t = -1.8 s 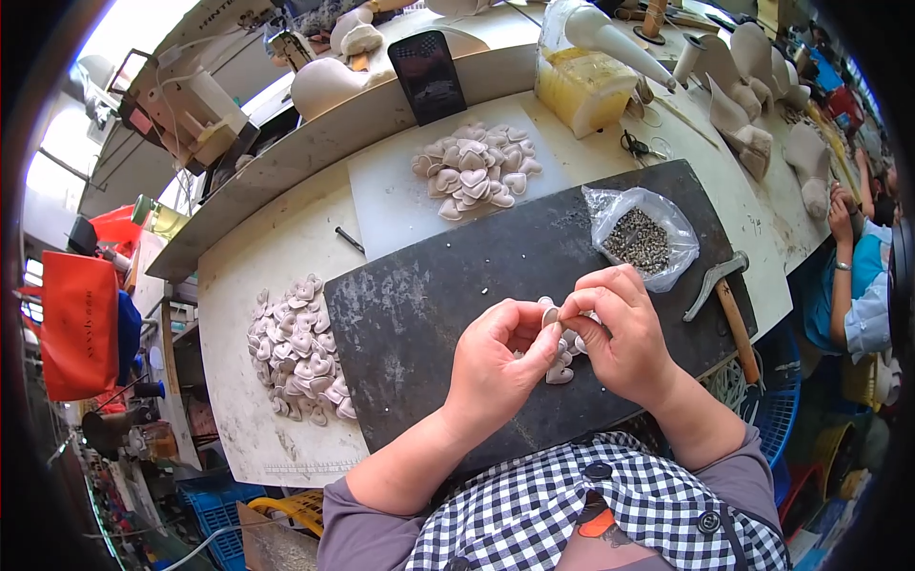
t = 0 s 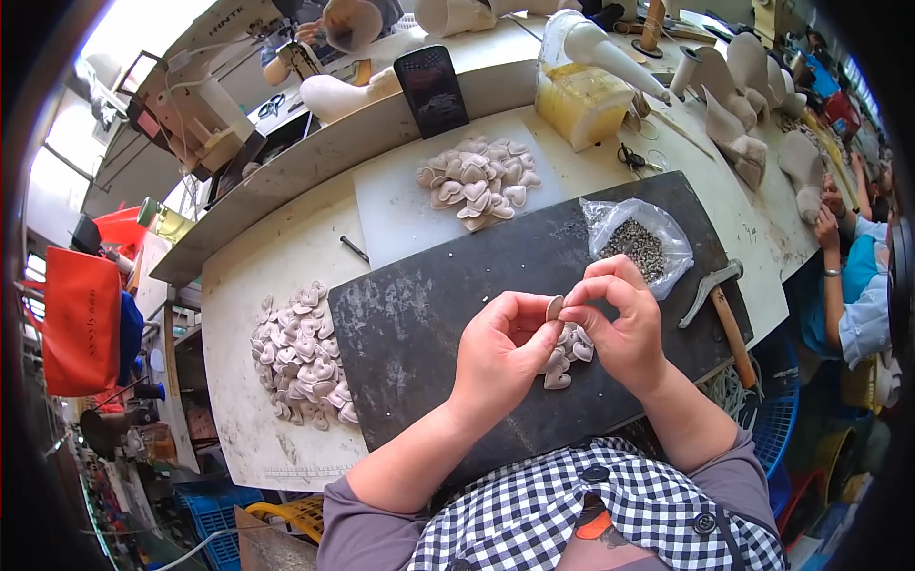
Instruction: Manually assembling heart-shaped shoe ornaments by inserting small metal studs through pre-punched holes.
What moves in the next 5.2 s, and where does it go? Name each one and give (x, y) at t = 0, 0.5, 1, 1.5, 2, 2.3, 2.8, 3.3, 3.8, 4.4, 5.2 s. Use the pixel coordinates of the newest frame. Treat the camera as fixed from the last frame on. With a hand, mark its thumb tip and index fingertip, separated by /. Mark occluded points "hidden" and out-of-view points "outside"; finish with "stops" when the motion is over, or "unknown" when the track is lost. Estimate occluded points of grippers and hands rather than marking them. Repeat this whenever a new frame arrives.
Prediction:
pale pink heart ornament: (555, 308) (563, 313) (563, 320) (558, 335) hidden hidden hidden hidden hidden hidden hidden
pale pink heart ornament: hidden hidden hidden hidden (462, 212) (459, 222) (535, 282) (557, 304) (558, 328) hidden hidden
left hand: (559, 323)/(554, 308) (564, 328)/(560, 316) (569, 338)/(561, 321) (529, 301)/(522, 288) (468, 208)/(456, 204) (455, 214)/(450, 210) (534, 291)/(532, 275) (557, 320)/(557, 300) (560, 335)/(560, 325) (450, 219)/(447, 205) (530, 282)/(536, 268)
right hand: (566, 314)/(573, 302) (575, 317)/(584, 306) (578, 319)/(583, 312) (572, 336)/(573, 317) (614, 260)/(620, 253) (624, 248)/(628, 242) (583, 290)/(585, 279) (572, 309)/(579, 299) (570, 330)/(578, 303) (619, 259)/(623, 253) (626, 253)/(629, 246)

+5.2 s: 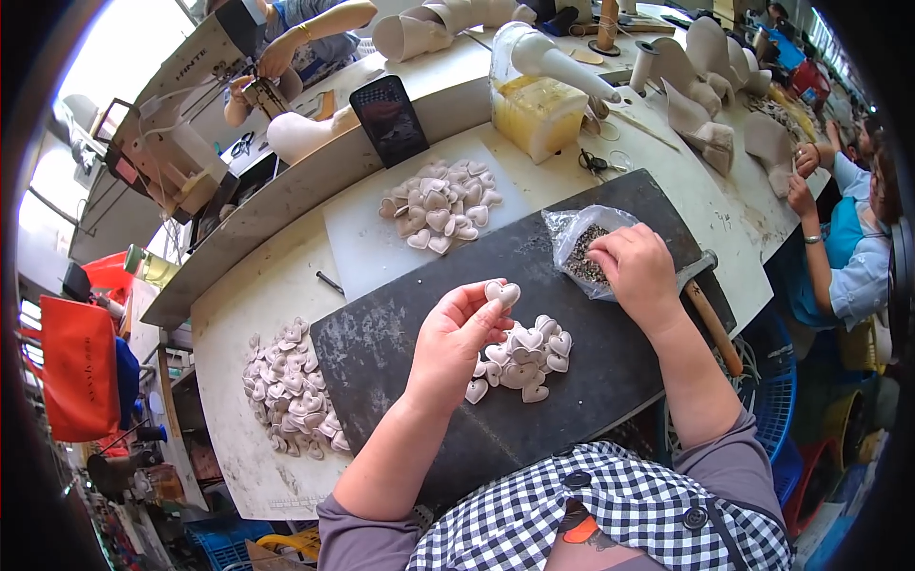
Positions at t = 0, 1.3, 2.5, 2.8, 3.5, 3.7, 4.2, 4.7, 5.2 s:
pale pink heart ornament: (502, 294) (534, 325) hidden hidden hidden hidden hidden hidden hidden
pale pink heart ornament: hidden hidden (434, 259) (503, 302) (523, 322) (525, 325) (529, 354) (533, 339) hidden
left hand: (497, 301)/(502, 286) (537, 339)/(534, 324) (433, 260)/(431, 248) (497, 308)/(500, 287) (524, 336)/(522, 318) (528, 339)/(526, 321) (532, 359)/(527, 351) (540, 351)/(534, 333) (461, 277)/(455, 275)
right hand: (594, 259)/(597, 251) (551, 326)/(556, 318) (590, 261)/(592, 254) (564, 285)/(562, 277) (535, 327)/(543, 314) (539, 328)/(545, 318) (540, 353)/(546, 330) (552, 343)/(556, 325) (573, 315)/(575, 306)

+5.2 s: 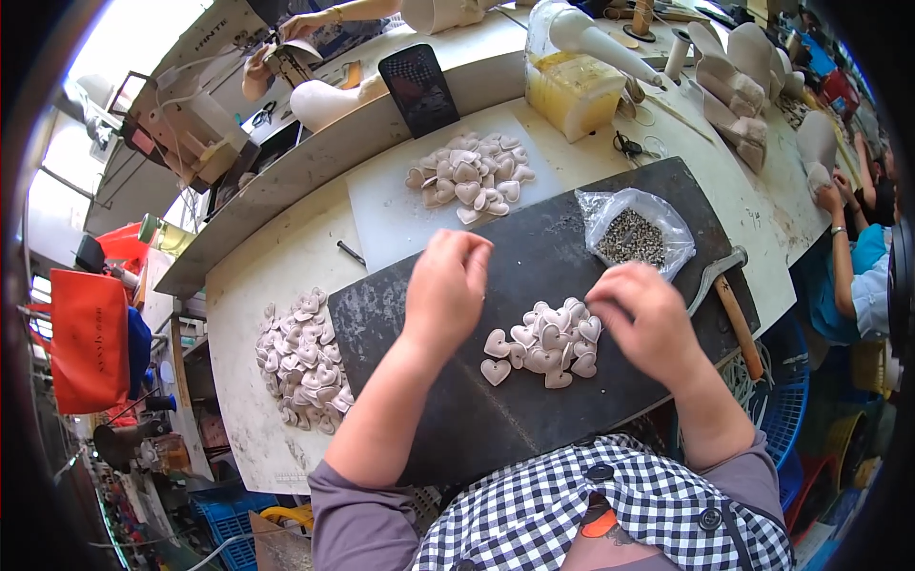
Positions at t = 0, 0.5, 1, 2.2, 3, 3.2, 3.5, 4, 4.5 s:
pale pink heart ornament: (466, 216) (451, 216) (526, 281) (560, 315) (569, 340) hidden hidden hidden hidden
pale pink heart ornament: hidden hidden hidden hidden hidden hidden (443, 203) (545, 279) (549, 294)
left hand: (488, 254)/(481, 252) (457, 218)/(449, 218) (516, 284)/(521, 275) (563, 329)/(560, 313) (502, 273)/(499, 263) (460, 219)/(450, 208) (451, 206)/(446, 203) (544, 287)/(543, 271) (553, 305)/(554, 290)
right hand: (602, 302)/(604, 293) (607, 252)/(612, 248) (626, 243)/(630, 236) (579, 318)/(588, 308) (587, 333)/(587, 319) (618, 251)/(623, 244) (611, 247)/(618, 242) (571, 285)/(577, 274) (567, 297)/(577, 287)

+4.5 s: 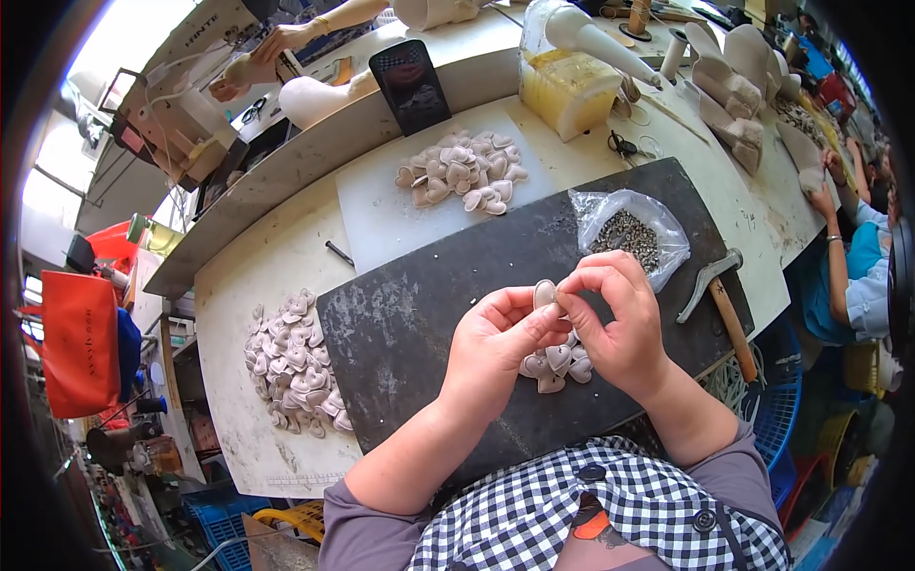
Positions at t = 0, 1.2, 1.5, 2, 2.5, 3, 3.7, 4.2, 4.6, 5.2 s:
pale pink heart ornament: (545, 295) (549, 296) (558, 309) (508, 287) (529, 338) (551, 353) (551, 376) (527, 397) (475, 350) (470, 349)
left hand: (549, 307)/(550, 291) (553, 303)/(555, 291) (560, 316)/(562, 304) (503, 294)/(508, 283) (515, 332)/(535, 331) (547, 364)/(551, 348) (552, 391)/(556, 375) (522, 403)/(523, 393) (472, 351)/(470, 335) (470, 198)/(458, 187)
right hand: (563, 298)/(573, 288) (568, 294)/(573, 286) (569, 297)/(575, 292) (585, 262)/(590, 255) (559, 356)/(561, 345) (608, 339)/(614, 326) (565, 380)/(573, 370) (588, 381)/(586, 368) (609, 380)/(613, 372) (614, 330)/(614, 321)

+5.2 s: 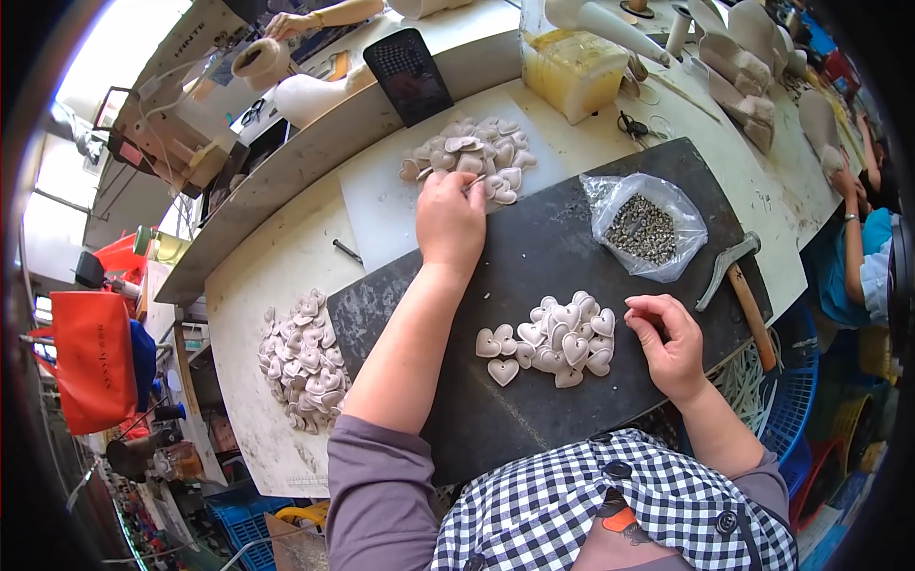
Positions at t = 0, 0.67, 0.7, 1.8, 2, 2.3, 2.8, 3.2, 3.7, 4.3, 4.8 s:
pale pink heart ornament: (473, 181) (568, 322) (568, 323) (569, 334) (569, 331) (563, 336) (557, 354) (539, 366) (489, 324) hidden hidden
pale pink heart ornament: hidden hidden hidden hidden hidden hidden hidden hidden hidden (444, 180) (496, 245)
left hand: (481, 187)/(468, 176) (565, 336)/(562, 317) (565, 338)/(563, 319) (567, 349)/(565, 326) (567, 346)/(566, 323) (565, 347)/(564, 330) (560, 369)/(559, 353) (536, 374)/(531, 364) (494, 333)/(488, 318) (455, 191)/(443, 179) (495, 247)/(493, 233)
right hand: (633, 319)/(633, 311) (584, 328)/(586, 318) (585, 330)/(588, 319) (588, 333)/(591, 326) (588, 330)/(593, 321) (587, 341)/(589, 334) (570, 360)/(577, 351) (564, 373)/(567, 363) (632, 235)/(635, 225) (625, 232)/(631, 223) (634, 236)/(631, 226)

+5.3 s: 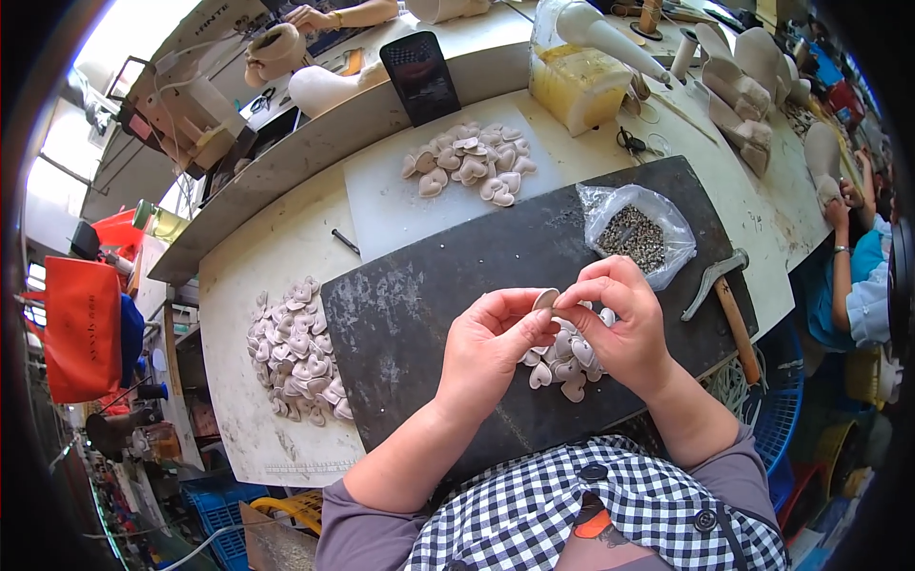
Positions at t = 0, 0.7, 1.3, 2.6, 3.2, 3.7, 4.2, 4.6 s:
pale pink heart ornament: hidden hidden (485, 190) (556, 291) (555, 311) hidden hidden hidden
pale pink heart ornament: hidden hidden hidden (498, 198) (498, 198) (501, 192) (540, 238) (564, 281)
left hand: (545, 312)/(544, 296) (545, 327)/(542, 310) (481, 204)/(485, 188) (560, 306)/(555, 290) (560, 319)/(557, 306) (501, 196)/(489, 181) (536, 248)/(533, 229) (567, 293)/(563, 279)
right hand: (563, 312)/(570, 302) (561, 318)/(562, 304) (607, 267)/(609, 256) (571, 293)/(578, 286) (575, 321)/(578, 297) (607, 240)/(613, 233) (619, 231)/(623, 220) (580, 287)/(586, 275)

